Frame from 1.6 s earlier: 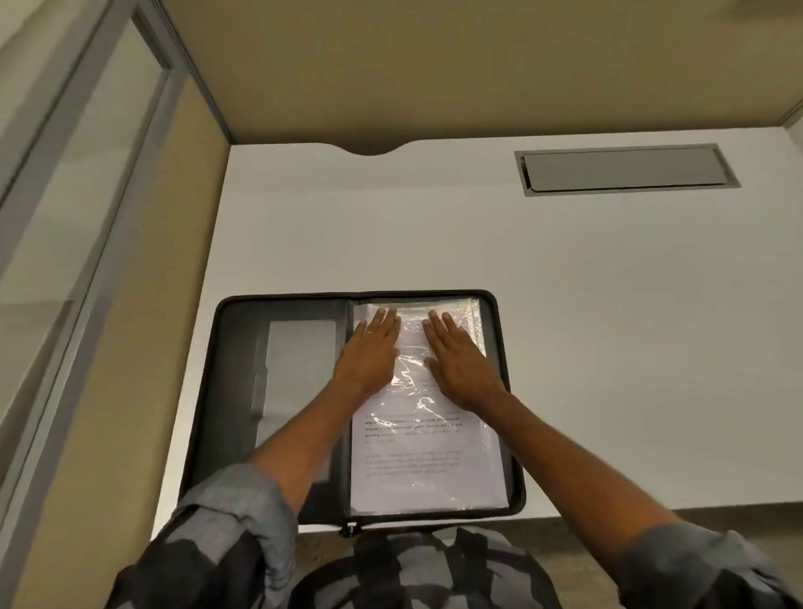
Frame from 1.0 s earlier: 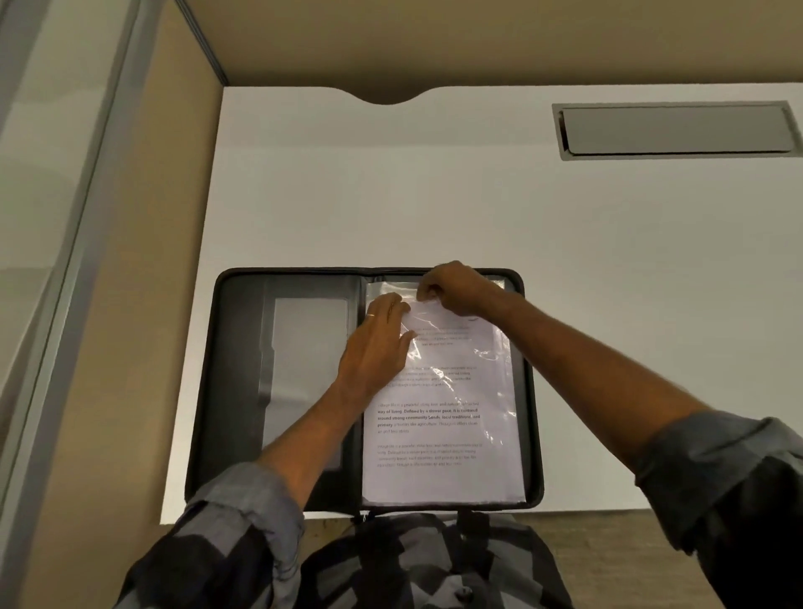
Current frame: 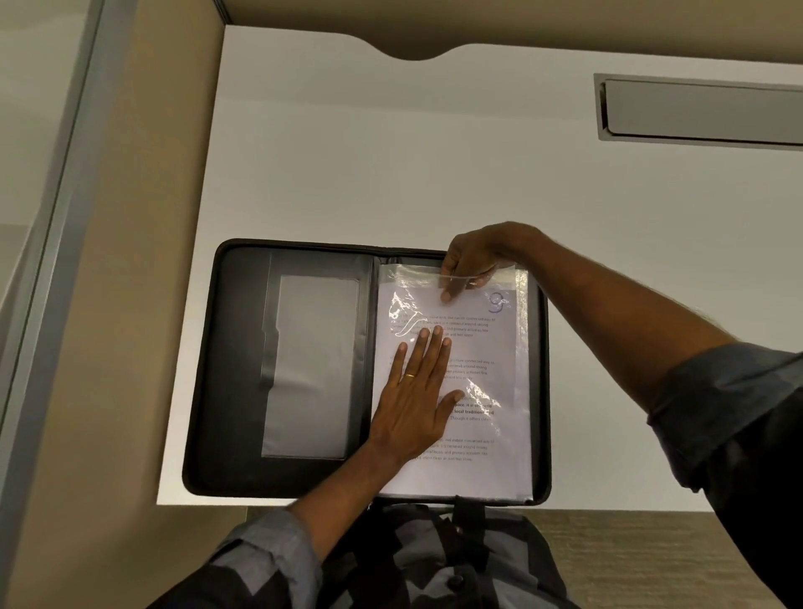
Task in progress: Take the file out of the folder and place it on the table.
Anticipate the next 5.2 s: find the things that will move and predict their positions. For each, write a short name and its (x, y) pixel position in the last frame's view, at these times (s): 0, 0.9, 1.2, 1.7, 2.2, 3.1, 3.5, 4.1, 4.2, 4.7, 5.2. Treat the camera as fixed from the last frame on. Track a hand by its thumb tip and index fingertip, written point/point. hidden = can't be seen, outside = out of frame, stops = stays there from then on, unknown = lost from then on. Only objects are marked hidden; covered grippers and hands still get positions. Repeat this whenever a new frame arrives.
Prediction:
printed sheet numbered 9: (452, 387) (449, 262) (450, 258) (460, 215) (564, 104) (705, 345) (684, 350) (679, 351) (687, 353) (694, 349) (694, 349)
left hand: (460, 389)/(442, 340) (407, 226)/(378, 183) (399, 220)/(396, 203) (407, 206)/(402, 196) (485, 91)/(477, 82) (655, 345)/(664, 332) (665, 351)/(646, 312) (689, 404)/(674, 352) (674, 397)/(659, 347) (523, 432)/(498, 388) (494, 441)/(481, 401)
right hand: (449, 300)/(451, 294) (457, 175)/(452, 172) (498, 167)/(537, 137) (522, 192)/(531, 182) (645, 120)/(655, 108) (802, 339)/(800, 313) (778, 354)/(763, 325) (730, 382)/(725, 345) (733, 385)/(726, 346) (633, 413)/(628, 371) (529, 443)/(518, 395)

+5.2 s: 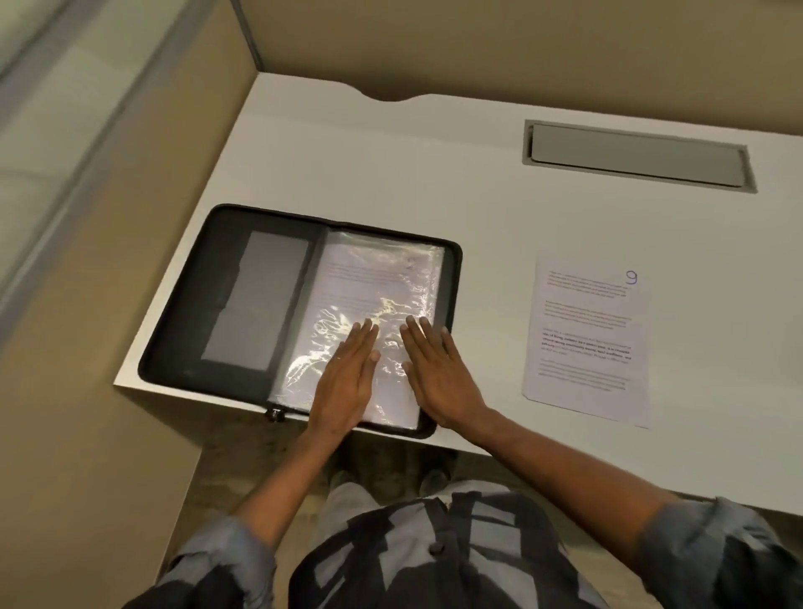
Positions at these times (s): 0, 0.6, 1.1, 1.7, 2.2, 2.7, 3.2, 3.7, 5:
printed sheet numbered 2: hidden (364, 326) (364, 326) (364, 326) (364, 326) (363, 323) (372, 289) (380, 215) (397, 118)
clear plastic sleeve: (364, 326) (257, 281) (240, 306) (245, 301) stops
left hand: (375, 353)/(374, 325) (180, 275)/(194, 238) (246, 336)/(250, 307) (354, 285)/(351, 252) (364, 275)/(349, 253) (359, 271)/(342, 253) (360, 240)/(356, 199) (346, 203)/(341, 188) (347, 153)/(348, 146)
right hand: (407, 363)/(409, 329) (210, 334)/(238, 281) (276, 345)/(293, 310) (396, 284)/(407, 255) (385, 230)/(379, 225) (377, 256)/(379, 243) (388, 225)/(384, 214) (400, 161)/(407, 146) (463, 145)/(466, 134)

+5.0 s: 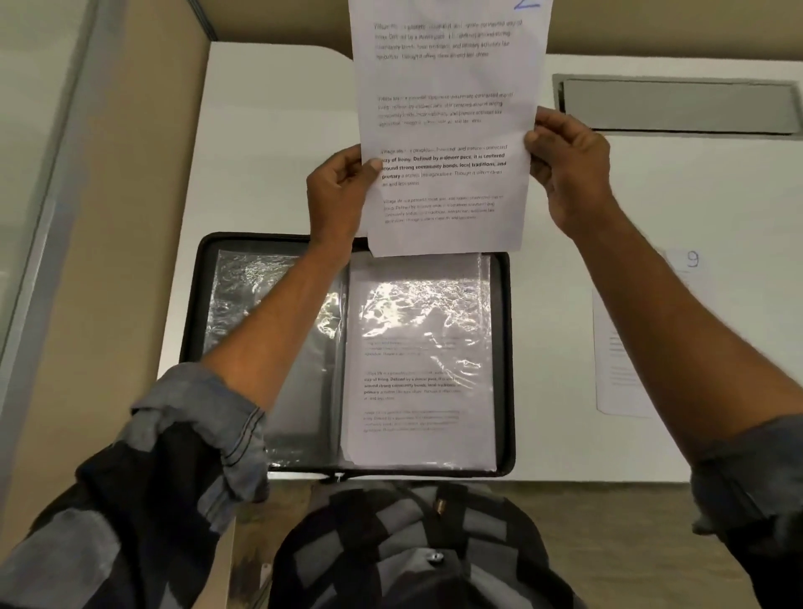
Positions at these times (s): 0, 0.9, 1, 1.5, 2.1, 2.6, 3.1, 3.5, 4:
printed sheet numbered 2: (445, 119) (648, 311) (672, 316) (671, 335) (668, 332) (657, 332) stops
left hand: (377, 168)/(374, 156) (566, 320)/(563, 306) (592, 328)/(588, 314) (619, 344)/(599, 330) (617, 344)/(598, 313) (627, 371)/(619, 327) (592, 360)/(583, 320) (502, 382)/(490, 338) (421, 405)/(425, 366)
right hand: (527, 143)/(525, 124) (736, 329)/(734, 309) (752, 340)/(747, 321) (734, 346)/(737, 334) (717, 341)/(733, 314) (656, 377)/(678, 333) (613, 364)/(633, 324) (517, 379)/(531, 340) (469, 395)/(482, 356)

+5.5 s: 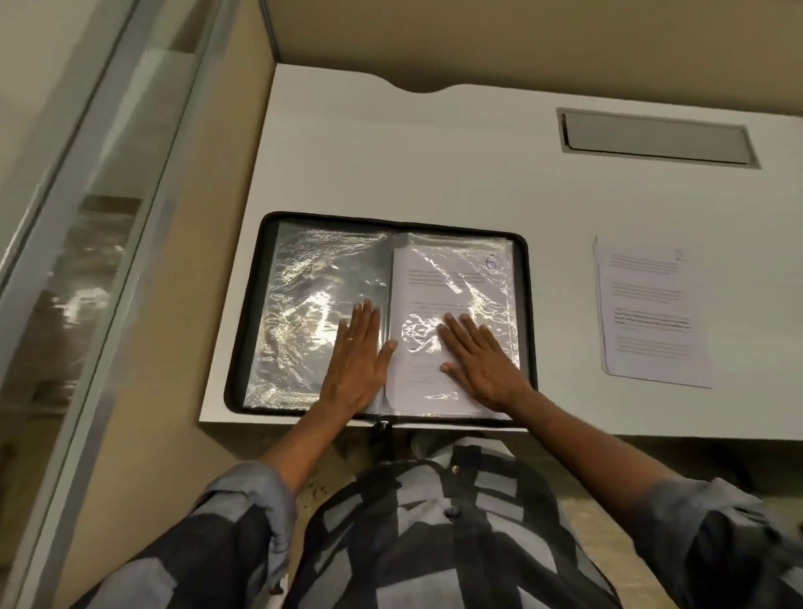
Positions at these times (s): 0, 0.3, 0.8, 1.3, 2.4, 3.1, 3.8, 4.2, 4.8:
printed sheet numbered 6: (452, 329) (452, 329) (452, 329) (452, 329) (452, 329) (453, 328) (456, 261) (453, 215) (465, 142)
left hand: (394, 337)/(377, 306) (434, 289)/(422, 258) (426, 270)/(417, 235) (416, 267)/(410, 234) (427, 267)/(417, 252) (434, 245)/(429, 244) (433, 186)/(424, 181) (412, 183)/(408, 183) (411, 182)/(403, 173)
right hand: (448, 361)/(449, 322) (490, 343)/(498, 305) (424, 347)/(417, 303) (451, 336)/(445, 294) (480, 241)/(464, 232) (456, 255)/(456, 250) (475, 188)/(468, 187) (486, 147)/(497, 133) (505, 158)/(503, 153)

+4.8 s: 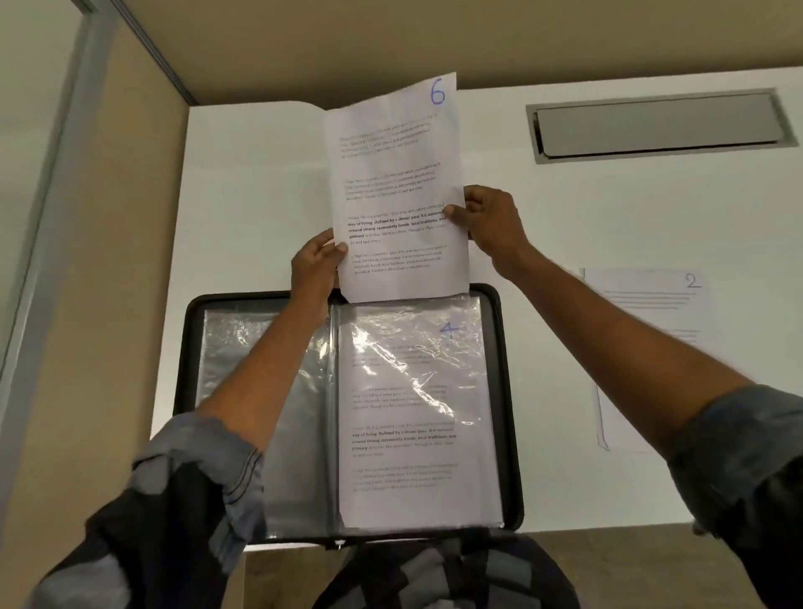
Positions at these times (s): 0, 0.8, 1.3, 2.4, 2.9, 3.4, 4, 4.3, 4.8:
printed sheet numbered 6: (398, 195) (632, 313) (675, 365) (653, 353) stops
clear plastic sleeve: (418, 412) (418, 412) (418, 412) (418, 412) (418, 412) (410, 413) (265, 432) (258, 432) (275, 415)
left hand: (344, 247)/(336, 233) (540, 360)/(535, 342) (621, 400)/(606, 388) (618, 424)/(601, 371) (465, 497)/(434, 424) (404, 474)/(403, 434) (201, 510)/(183, 457) (156, 513)/(146, 470) (219, 526)/(213, 485)
right hand: (448, 209)/(447, 202) (709, 354)/(716, 335) (750, 378)/(755, 357) (655, 401)/(666, 367) (488, 471)/(499, 420) (451, 471)/(467, 423) (261, 490)/(248, 440) (247, 492)/(231, 455) (271, 520)/(246, 486)

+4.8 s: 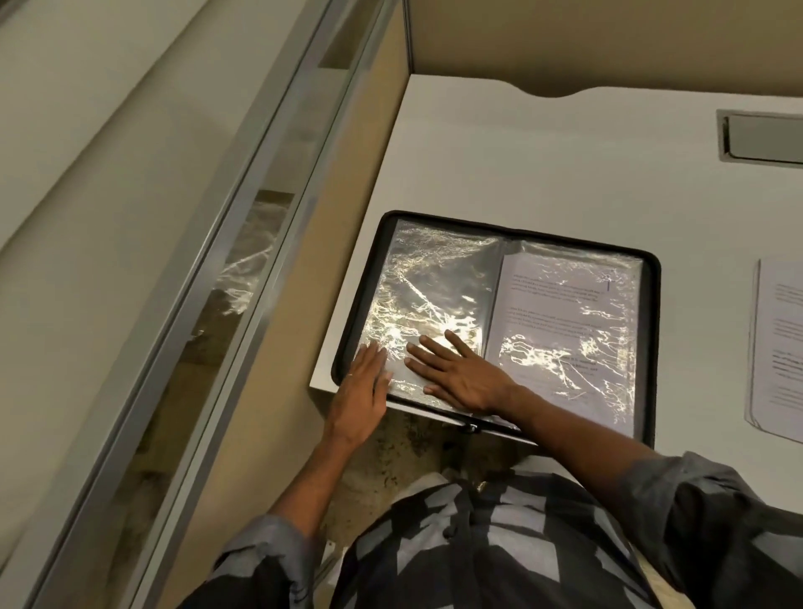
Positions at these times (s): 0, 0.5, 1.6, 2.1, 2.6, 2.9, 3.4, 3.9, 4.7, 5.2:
printed sheet numbered 4: (558, 342) (558, 342) (558, 342) (555, 351) (561, 338) (566, 256) (569, 226) (608, 180) outside outside
left hand: (389, 372)/(383, 346) (451, 351)/(438, 317) (557, 280)/(553, 271) (560, 284)/(548, 272) (567, 255)/(554, 230) (547, 206)/(520, 179) (540, 201)/(527, 188) (558, 192)/(551, 188) (779, 242)/(764, 236) outside/(787, 344)
right hand: (426, 383)/(409, 354) (494, 350)/(482, 315) (596, 284)/(596, 274) (571, 263)/(568, 258) (575, 254)/(570, 252) (590, 182)/(583, 184) (609, 194)/(639, 184) (653, 197)/(658, 191) outside outside

